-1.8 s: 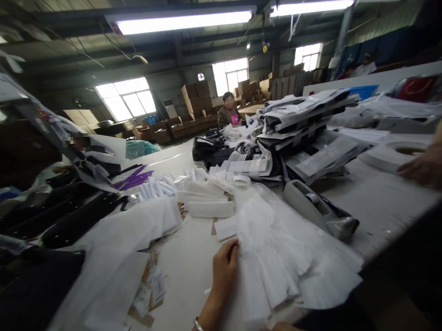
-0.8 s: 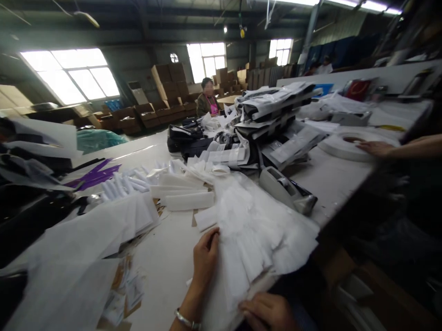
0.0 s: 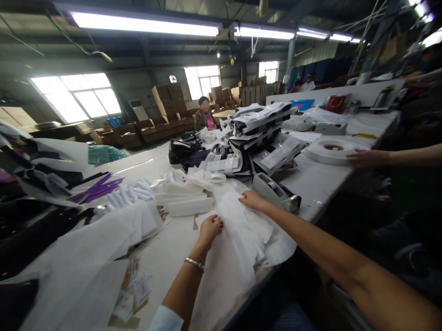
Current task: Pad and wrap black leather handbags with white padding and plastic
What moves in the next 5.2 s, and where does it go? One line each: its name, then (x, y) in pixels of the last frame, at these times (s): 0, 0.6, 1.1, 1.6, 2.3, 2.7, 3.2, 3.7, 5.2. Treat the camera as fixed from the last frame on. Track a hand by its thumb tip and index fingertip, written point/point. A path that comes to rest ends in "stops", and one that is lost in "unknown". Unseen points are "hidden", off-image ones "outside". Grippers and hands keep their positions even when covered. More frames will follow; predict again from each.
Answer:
bundle of white foam strips: (236, 225) (234, 221) (231, 220) (230, 220) (215, 226) (206, 246) (200, 243) (198, 271) (184, 272)
left hand: (221, 215)/(221, 217) (224, 213)/(226, 215) (226, 213)/(228, 213) (203, 194)/(225, 196) (195, 185)/(193, 182) (185, 193)/(183, 193) (181, 219)/(183, 222) (198, 242)/(207, 245) (191, 256)/(192, 255)
right hand: (238, 199)/(242, 197) (224, 204)/(232, 206) (230, 216)/(228, 210) (225, 216)/(221, 214) (219, 243)/(213, 239) (205, 256)/(200, 251) (201, 255)/(197, 251) (195, 262)/(195, 245) (245, 194)/(248, 195)

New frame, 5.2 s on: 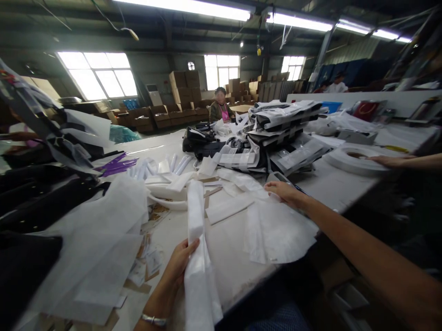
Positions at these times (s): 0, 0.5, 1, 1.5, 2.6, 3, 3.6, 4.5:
bundle of white foam strips: (198, 253) (198, 254) (197, 259) (198, 261) (199, 262) (198, 248) (198, 245) (191, 252)
thin white foam tie strip: hidden hidden hidden hidden hidden (248, 217) (256, 202) (232, 221)
left hand: (201, 240)/(202, 239) (202, 240)/(202, 239) (202, 239)/(203, 238) (203, 238)/(204, 237) (199, 235)/(201, 240) (199, 237)/(201, 239) (198, 237)/(202, 238) (191, 236)/(197, 236)
right hand: (262, 190)/(263, 191) (251, 199)/(253, 200) (215, 234)/(203, 222) (198, 231)/(192, 213) (216, 262)/(208, 245) (226, 201)/(225, 203) (227, 173)/(230, 174) (220, 209)/(223, 213)

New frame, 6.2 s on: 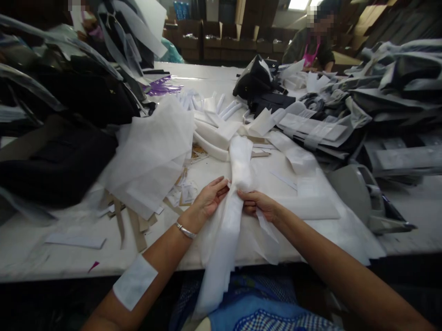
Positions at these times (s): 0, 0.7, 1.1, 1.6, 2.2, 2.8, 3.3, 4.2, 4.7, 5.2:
bundle of white foam strips: (231, 210) (229, 216) (228, 220) (228, 218) (238, 224) (235, 217) stops
thin white foam tie strip: (257, 219) (248, 212) (248, 215) (245, 211) (254, 187) (245, 180) (241, 181) (232, 185) (234, 184) (233, 190)
left hand: (227, 180)/(226, 177) (223, 189)/(230, 177) (236, 189)/(239, 188) (237, 188)/(236, 190) (249, 199)/(244, 203) (247, 191)/(242, 199) (236, 188)/(238, 191) (229, 189)/(232, 179) (232, 178)/(237, 176) (234, 188)/(241, 184)
right hand: (237, 192)/(243, 197) (229, 193)/(240, 197) (229, 195)/(238, 196) unknown

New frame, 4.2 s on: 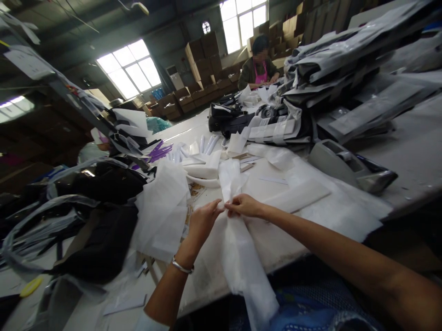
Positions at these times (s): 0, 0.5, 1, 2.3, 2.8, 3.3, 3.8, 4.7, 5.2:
bundle of white foam strips: (236, 230) (236, 230) (237, 231) (235, 215) (238, 189) (237, 232) (235, 235) (229, 235) (225, 236)
thin white foam tie strip: (225, 206) (225, 204) (229, 209) (229, 215) (228, 213) (226, 212) (229, 217) (223, 219) (224, 218)
left hand: (223, 210)/(223, 201) (222, 200)/(226, 197) (228, 207)/(233, 201) unknown
right hand: (223, 205)/(229, 215) (228, 216)/(226, 212) (232, 208)/(227, 210) (237, 216)/(234, 218) (242, 210)/(240, 226) (238, 218)/(236, 220) (236, 220)/(233, 222) (235, 224)/(234, 227) (235, 214)/(237, 216)

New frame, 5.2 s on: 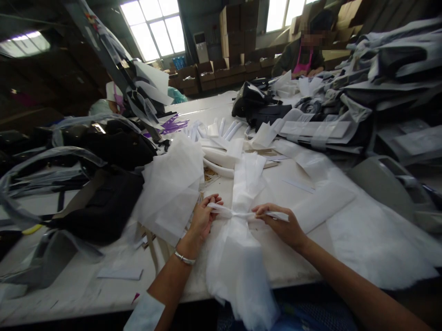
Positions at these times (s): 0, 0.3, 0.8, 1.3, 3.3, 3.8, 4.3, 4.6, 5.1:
bundle of white foam strips: (240, 234) (242, 233) (242, 234) (242, 236) hidden hidden (261, 241) (259, 240) (259, 237)
thin white foam tie strip: (242, 214) (236, 211) (240, 217) (237, 212) hidden hidden (256, 218) (254, 218) (256, 214)
left hand: (218, 198)/(218, 196) (221, 197)/(225, 194) (226, 197)/(229, 195) (242, 205)/(244, 214) unknown
right hand: (258, 215)/(259, 217) (251, 196)/(247, 202) (253, 200)/(250, 207) (245, 206)/(241, 197) unknown

